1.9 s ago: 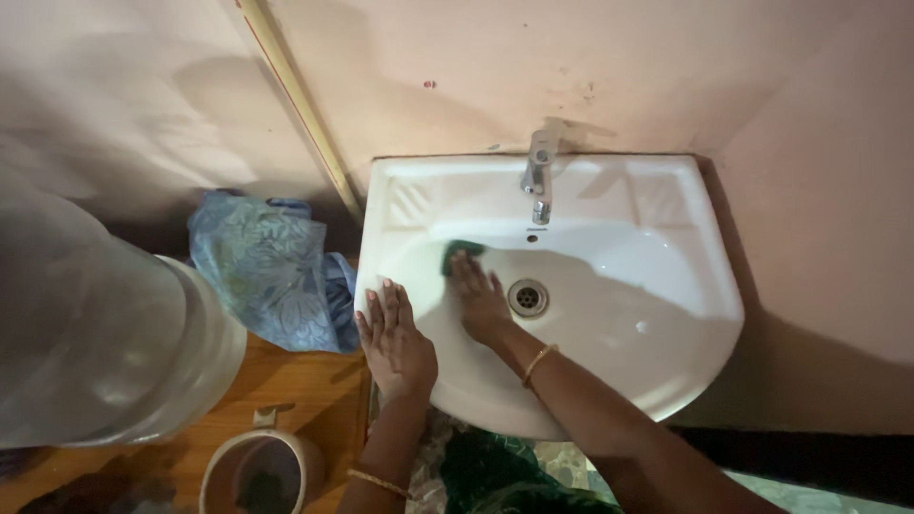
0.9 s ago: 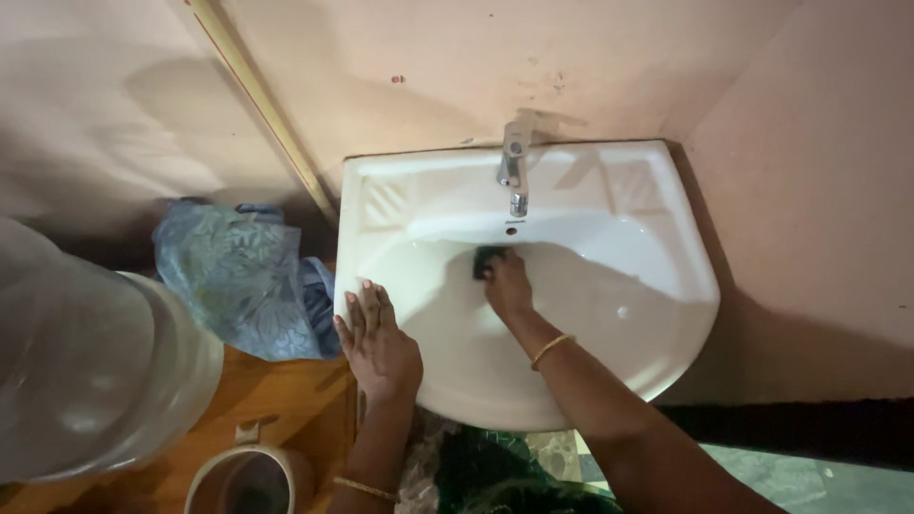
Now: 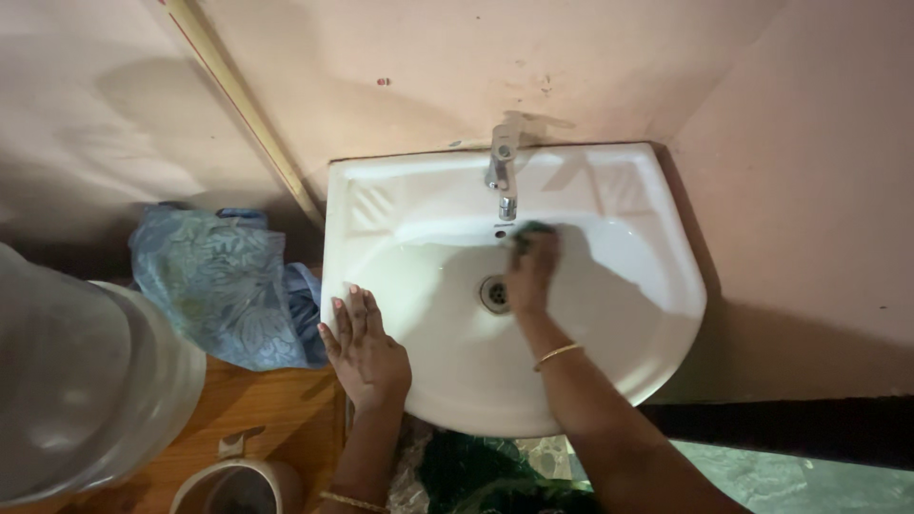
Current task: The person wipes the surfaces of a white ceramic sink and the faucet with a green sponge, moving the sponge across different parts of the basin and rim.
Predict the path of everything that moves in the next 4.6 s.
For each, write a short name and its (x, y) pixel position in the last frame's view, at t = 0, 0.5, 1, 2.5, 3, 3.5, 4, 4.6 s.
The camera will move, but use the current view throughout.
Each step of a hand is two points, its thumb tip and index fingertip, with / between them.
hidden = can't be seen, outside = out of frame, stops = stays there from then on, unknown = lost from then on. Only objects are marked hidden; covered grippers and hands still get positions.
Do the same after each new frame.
green scouring sponge: (534, 236) (575, 241) (565, 246) (525, 262) (578, 326) (505, 349) (569, 295) (595, 326)
left hand: (379, 337)/(363, 291) (378, 337)/(360, 290) (378, 338)/(360, 291) (378, 338)/(360, 293) (378, 334)/(361, 289) (399, 334)/(388, 300) (444, 351)/(441, 349) (441, 346)/(438, 344)
right hand: (510, 245)/(525, 235) (535, 239)/(551, 236) (531, 254)/(548, 244) (502, 287)/(506, 270) (534, 345)/(543, 326) (501, 343)/(494, 326) (569, 320)/(564, 320) (610, 335)/(590, 338)

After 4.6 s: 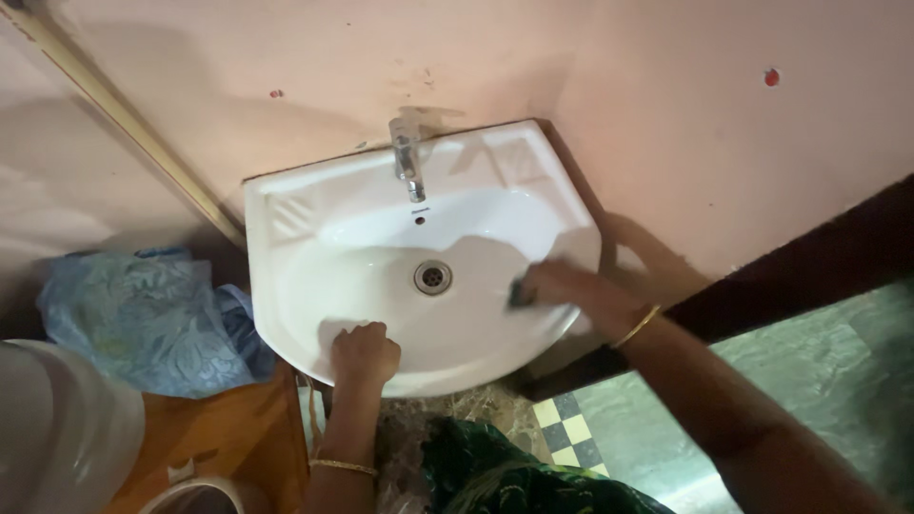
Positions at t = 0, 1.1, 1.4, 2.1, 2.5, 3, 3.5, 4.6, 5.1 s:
green scouring sponge: (520, 294) (537, 320) (550, 310) (539, 320) (552, 257) (533, 271) (527, 312) (492, 316) (491, 268)
left hand: (382, 342)/(380, 342) (539, 325)/(519, 284) (549, 325)/(542, 296) (553, 325)/(537, 320) (566, 266)/(559, 275) (541, 281)/(524, 281) (527, 321)/(517, 321) (485, 323)/(479, 317) (493, 281)/(481, 266)
right hand: (534, 299)/(518, 306) (550, 305)/(542, 299) (572, 217)/(563, 198) (576, 218)/(565, 206) (568, 219)/(559, 209) (573, 228)/(556, 219) stops

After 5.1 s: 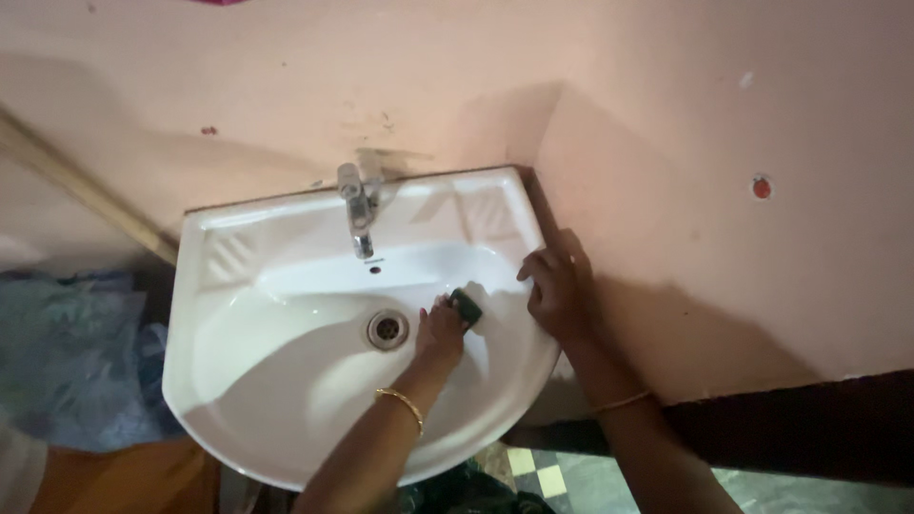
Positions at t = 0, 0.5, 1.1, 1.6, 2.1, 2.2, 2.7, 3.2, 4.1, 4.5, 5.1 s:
green scouring sponge: (464, 307) (465, 328) (426, 344) (378, 270) (481, 283) (449, 271) (464, 282) (488, 297) (461, 286) (489, 331) (473, 340)
left hand: (464, 322)/(454, 303) (461, 341)/(452, 321) (433, 371)/(431, 364) (381, 265)/(380, 275) (477, 294)/(478, 278) (462, 287)/(461, 268) (480, 319)/(461, 276) (508, 336)/(501, 307) (505, 312)/(469, 284) (515, 355)/(484, 326) (500, 361)/(471, 332)

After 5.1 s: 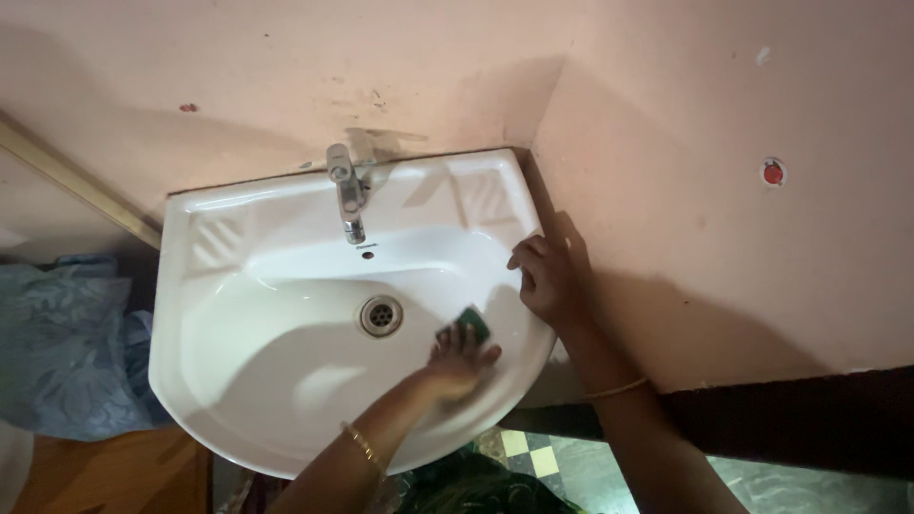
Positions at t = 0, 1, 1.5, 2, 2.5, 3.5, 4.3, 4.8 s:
green scouring sponge: (468, 328) (476, 284) (484, 275) (474, 358) hidden hidden (415, 354) (450, 209)
left hand: (495, 349)/(466, 321) (507, 311)/(476, 282) (526, 303)/(484, 269) (460, 387)/(442, 347) (284, 396)/(252, 374) (284, 397)/(253, 375) (275, 390)/(249, 376) (266, 396)/(251, 379)
right hand: (531, 271)/(515, 265) (532, 273)/(517, 265) (527, 280)/(519, 265) (533, 268)/(516, 261) (331, 457)/(331, 416) (459, 409)/(459, 391) (424, 350)/(426, 339) (431, 221)/(441, 203)

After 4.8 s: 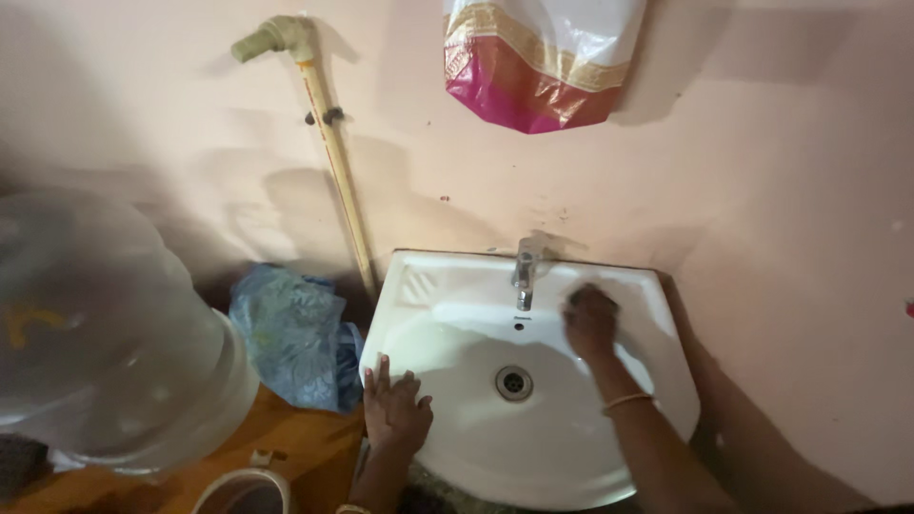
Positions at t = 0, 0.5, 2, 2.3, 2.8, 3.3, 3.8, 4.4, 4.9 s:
green scouring sponge: (593, 300) (618, 296) (509, 382) stops
left hand: (426, 397)/(416, 382) (427, 399)/(420, 384) (424, 395)/(421, 382) (423, 397)/(418, 383) (416, 396)/(414, 386) (411, 392)/(391, 351) (410, 393)/(389, 346) (405, 388)/(389, 345) (403, 387)/(388, 343)
right hand: (569, 307)/(581, 295) (573, 294)/(612, 276) (542, 363)/(529, 353) (546, 300)/(552, 293) (545, 265)/(548, 257) (518, 317)/(516, 319) (418, 327)/(406, 307) (391, 293)/(417, 267) (430, 292)/(456, 263)

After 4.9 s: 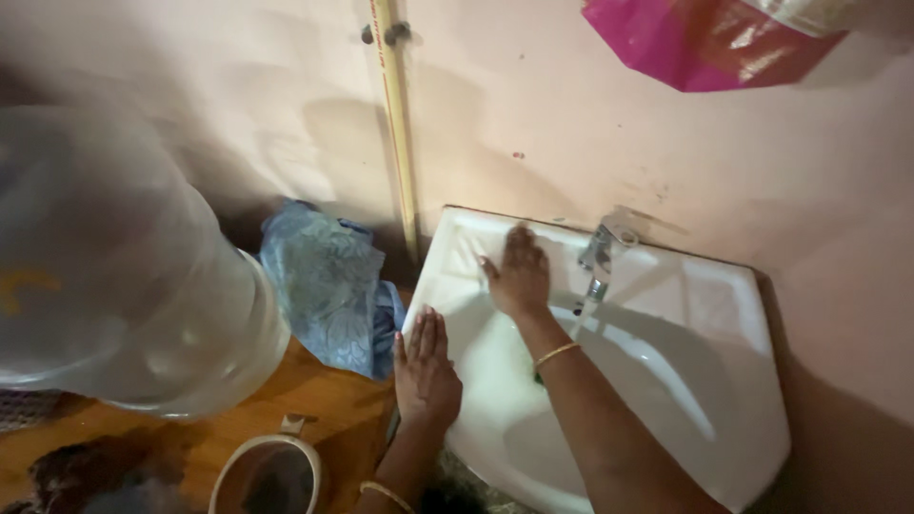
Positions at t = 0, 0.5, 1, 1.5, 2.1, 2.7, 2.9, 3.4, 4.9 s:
left hand: (448, 364)/(436, 314) (447, 362)/(435, 313) (450, 360)/(438, 311) (448, 359)/(436, 309) (445, 358)/(435, 308) (449, 357)/(437, 308) (449, 356)/(437, 308) (446, 357)/(434, 308) (462, 365)/(455, 312)
right hand: (482, 260)/(513, 230) (558, 315)/(584, 292) (611, 285)/(605, 283) (608, 274)/(653, 260) (613, 268)/(663, 257) (633, 338)/(660, 342) (592, 314)/(580, 326) (529, 263)/(520, 266) (573, 300)/(561, 300)

